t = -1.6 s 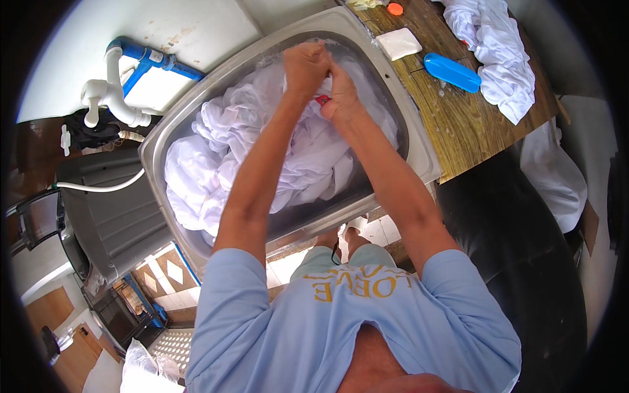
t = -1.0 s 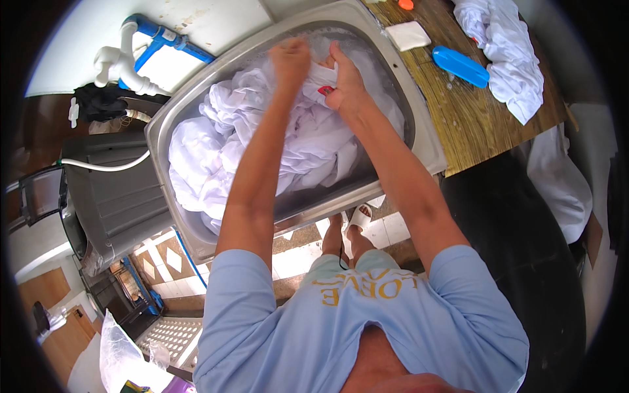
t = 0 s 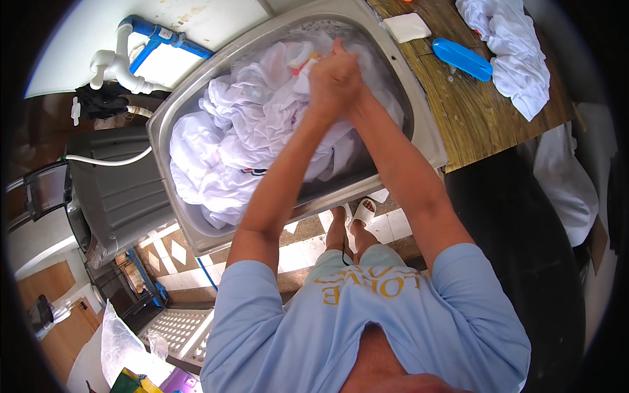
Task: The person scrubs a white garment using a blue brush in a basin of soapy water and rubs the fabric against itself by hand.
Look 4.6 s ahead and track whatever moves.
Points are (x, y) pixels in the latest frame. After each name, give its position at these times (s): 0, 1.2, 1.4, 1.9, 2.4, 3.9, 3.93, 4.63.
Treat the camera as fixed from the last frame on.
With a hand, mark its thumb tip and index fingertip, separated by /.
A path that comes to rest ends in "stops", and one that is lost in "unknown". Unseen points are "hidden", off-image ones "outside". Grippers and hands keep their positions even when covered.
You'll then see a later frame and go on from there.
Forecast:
white garment with red label: (297, 113) (301, 111) (299, 110) (318, 103) (324, 76) (312, 119) (323, 127) (318, 136)
left hand: (340, 48)/(335, 57) (298, 54)/(302, 64) (301, 68)/(310, 68) (311, 27)/(319, 26) (379, 45)/(383, 32) (340, 41)/(334, 44) stops
right hand: (337, 42)/(326, 58) (346, 27)/(334, 46) (349, 23)/(338, 44) (344, 63)/(330, 51) (363, 65)/(347, 57) (337, 30)/(311, 31) (338, 31)/(312, 31) (332, 44)/(313, 49)

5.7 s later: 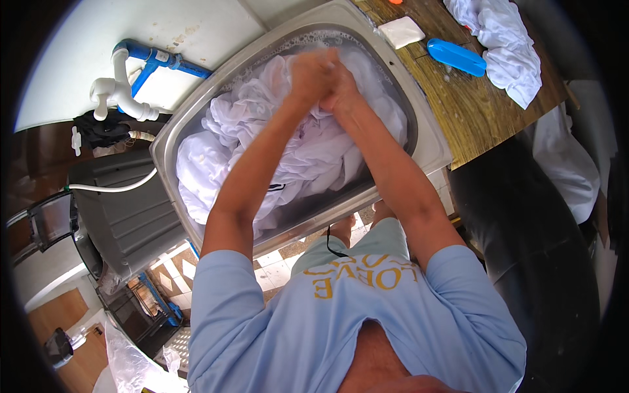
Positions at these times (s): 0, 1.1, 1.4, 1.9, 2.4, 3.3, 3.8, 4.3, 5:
white garment with red label: (316, 136) (306, 133) (312, 138) (318, 140) (308, 114) (315, 121) (336, 143) (314, 114) (332, 113)
left hand: (340, 67)/(334, 64) (319, 53)/(318, 55) (330, 60)/(329, 62) (330, 59)/(326, 62) (293, 35)/(295, 57) (340, 42)/(333, 54) (359, 57)/(352, 62) (317, 34)/(307, 51) (321, 56)/(313, 60)
right hand: (331, 49)/(314, 58) (324, 50)/(311, 64) (334, 49)/(317, 60) (332, 49)/(317, 62) (347, 37)/(331, 51) (338, 38)/(333, 45) (360, 43)/(333, 44) (353, 36)/(333, 47) (343, 60)/(344, 60)

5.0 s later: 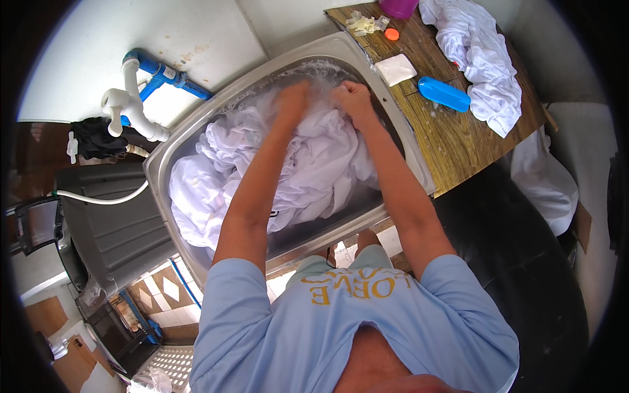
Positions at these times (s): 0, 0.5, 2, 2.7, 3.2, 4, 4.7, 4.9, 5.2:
white garment with red label: (319, 142) (323, 166) (296, 166) (304, 174) (310, 150) (309, 153) (305, 161) (301, 147) (294, 147)
left hand: (311, 87)/(303, 90) (348, 86)/(340, 93) (286, 87)/(291, 89) (288, 116)/(294, 107) (285, 118)/(291, 110) (267, 98)/(278, 101) (300, 88)/(301, 96) (317, 83)/(314, 90) (294, 83)/(295, 88)
right hand: (332, 92)/(333, 92) (322, 88)/(314, 87) (293, 145)/(295, 130) (302, 161)/(294, 140) (301, 81)/(297, 95) (308, 82)/(303, 94) (308, 85)/(288, 98) (323, 86)/(308, 98) (320, 85)/(308, 98)

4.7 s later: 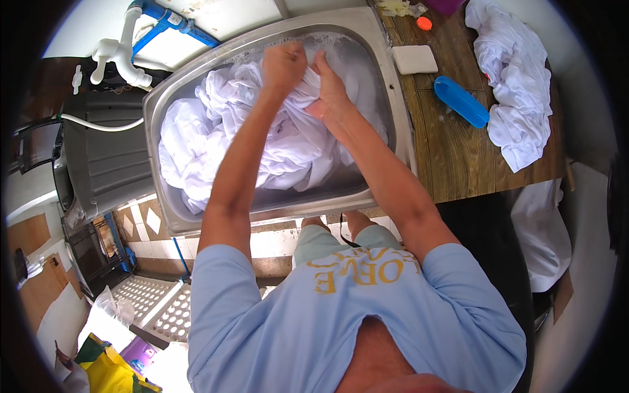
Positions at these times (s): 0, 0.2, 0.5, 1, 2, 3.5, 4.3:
white garment with red label: (300, 128) (298, 112) (293, 111) (299, 127) (303, 126) (347, 91) (357, 120)
left hand: (316, 54)/(315, 62) (334, 53)/(330, 59) (313, 47)/(313, 53) (307, 47)/(302, 55) (334, 66)/(333, 64) (348, 19)/(353, 26) (406, 74)/(405, 68)
right hand: (327, 53)/(303, 61) (341, 58)/(321, 66) (338, 56)/(320, 65) (328, 49)/(312, 65) (315, 82)/(346, 64) (387, 88)/(401, 73) (429, 87)/(431, 71)

